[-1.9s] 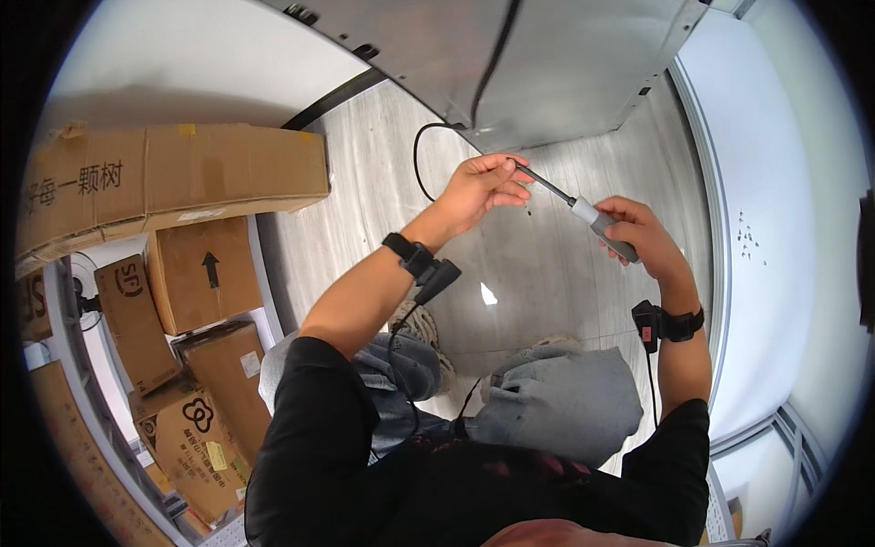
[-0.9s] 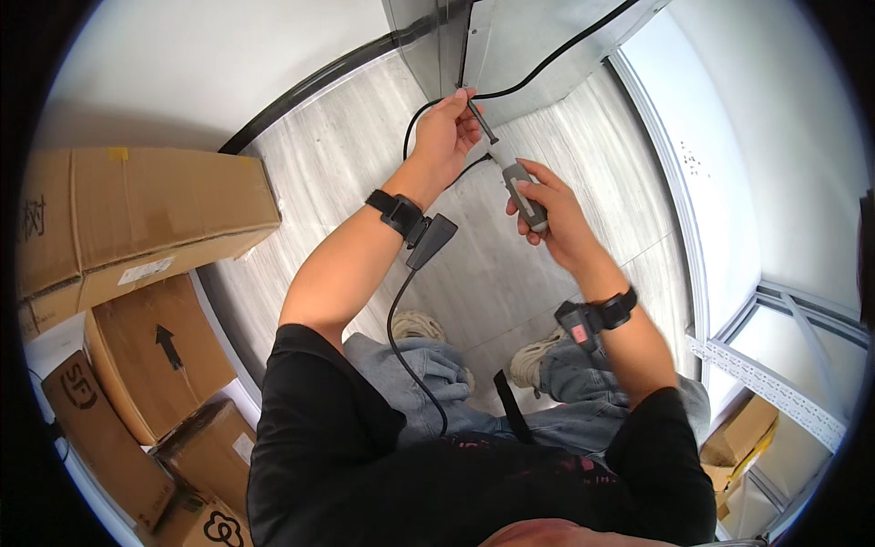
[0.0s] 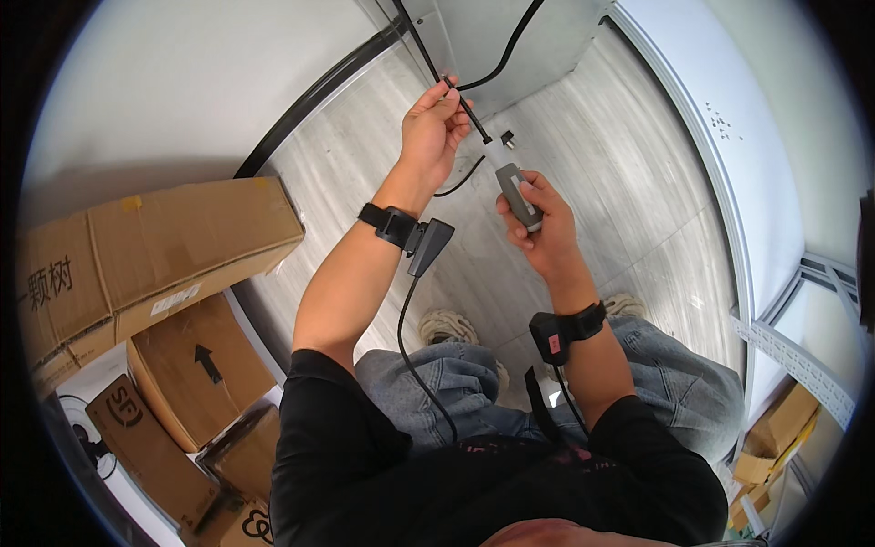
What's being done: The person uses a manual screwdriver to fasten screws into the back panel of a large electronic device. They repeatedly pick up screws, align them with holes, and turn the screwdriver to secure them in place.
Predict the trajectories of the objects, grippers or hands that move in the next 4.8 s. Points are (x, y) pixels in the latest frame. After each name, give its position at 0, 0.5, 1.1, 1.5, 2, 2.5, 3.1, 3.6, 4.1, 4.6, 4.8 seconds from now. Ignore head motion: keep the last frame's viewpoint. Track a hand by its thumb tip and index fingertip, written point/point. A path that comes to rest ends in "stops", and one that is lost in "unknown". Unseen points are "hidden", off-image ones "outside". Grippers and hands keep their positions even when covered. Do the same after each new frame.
gray-handled screwdriver: (495, 153) (494, 152) (491, 154) (488, 156) (492, 157) (494, 155) (495, 157) (495, 160) (518, 174) (667, 214) (684, 225)
small metal screw: (446, 78) (443, 79) (442, 79) (442, 78) (444, 80) (444, 78) (447, 80) (444, 79) (475, 97) (676, 133) (696, 113)
left hand: (452, 94)/(459, 81) (451, 93)/(455, 81) (458, 90)/(459, 85) (462, 95)/(458, 88) (464, 94)/(459, 89) (466, 92)/(461, 85) (466, 96)/(461, 87) (456, 90)/(464, 84) (470, 84)/(486, 87) (686, 118)/(685, 124) (701, 113)/(698, 115)
right hand: (526, 181)/(516, 180) (530, 180)/(516, 184) (511, 186)/(509, 172) (505, 192)/(497, 174) (510, 188)/(500, 172) (517, 179)/(501, 171) (509, 185)/(503, 172) (501, 196)/(505, 175) (525, 206)/(525, 180) (652, 239)/(657, 222) (676, 244)/(681, 233)

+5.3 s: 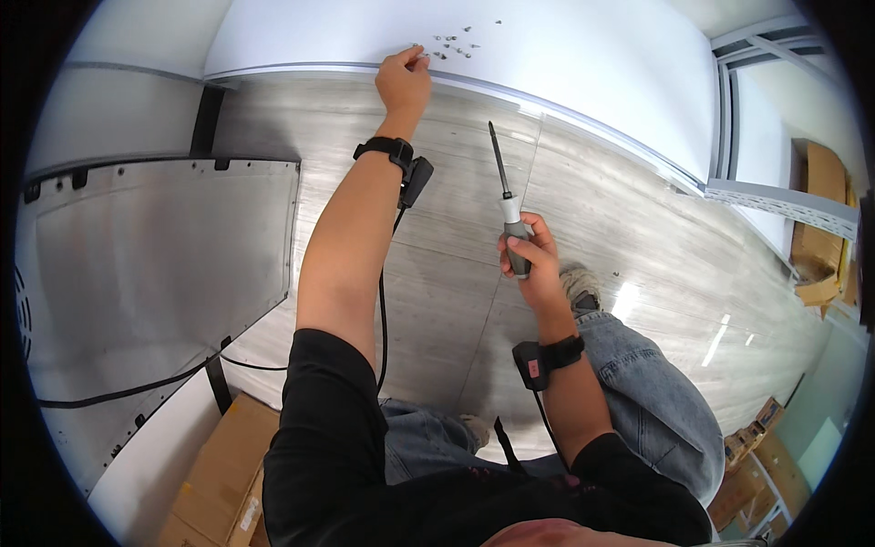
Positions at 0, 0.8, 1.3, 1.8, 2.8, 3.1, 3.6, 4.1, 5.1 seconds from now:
gray-handled screwdriver: (510, 209) (327, 328) (312, 332) stops
left hand: (424, 56)/(419, 49) (279, 307)/(289, 296) (265, 317)/(271, 305) (264, 314)/(270, 303) (264, 315)/(269, 303) (262, 315)/(268, 304) (268, 312)/(269, 305) stops
right hand: (511, 238)/(515, 219) (343, 345)/(346, 330) (328, 342)/(335, 333) (328, 335)/(334, 333) (329, 333)/(334, 339) (327, 333)/(329, 339) (330, 343)/(333, 330) (330, 350)/(332, 334) (328, 342)/(330, 329)

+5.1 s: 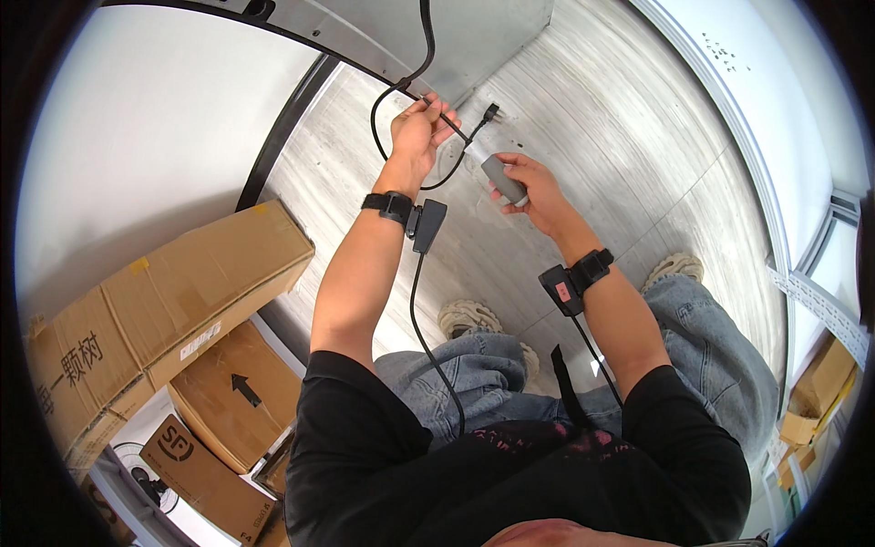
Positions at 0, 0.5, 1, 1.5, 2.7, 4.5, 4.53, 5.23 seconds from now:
gray-handled screwdriver: (477, 152) (486, 158) (596, 146) (677, 143) (490, 162) (483, 154) stops
small metal screw: (421, 97) (432, 102) (557, 73) (693, 58) hidden hidden hidden hidden
left hand: (436, 103)/(438, 97) (428, 101)/(441, 97) (562, 62)/(569, 66) (696, 61)/(694, 58) (445, 121)/(456, 117) (454, 119)/(446, 121) stops
right hand: (500, 171)/(492, 163) (497, 189)/(499, 169) (603, 179)/(602, 160) (672, 167)/(673, 156) (509, 180)/(509, 179) (506, 169)/(504, 169) (504, 170)/(505, 168) (507, 168)/(511, 167)

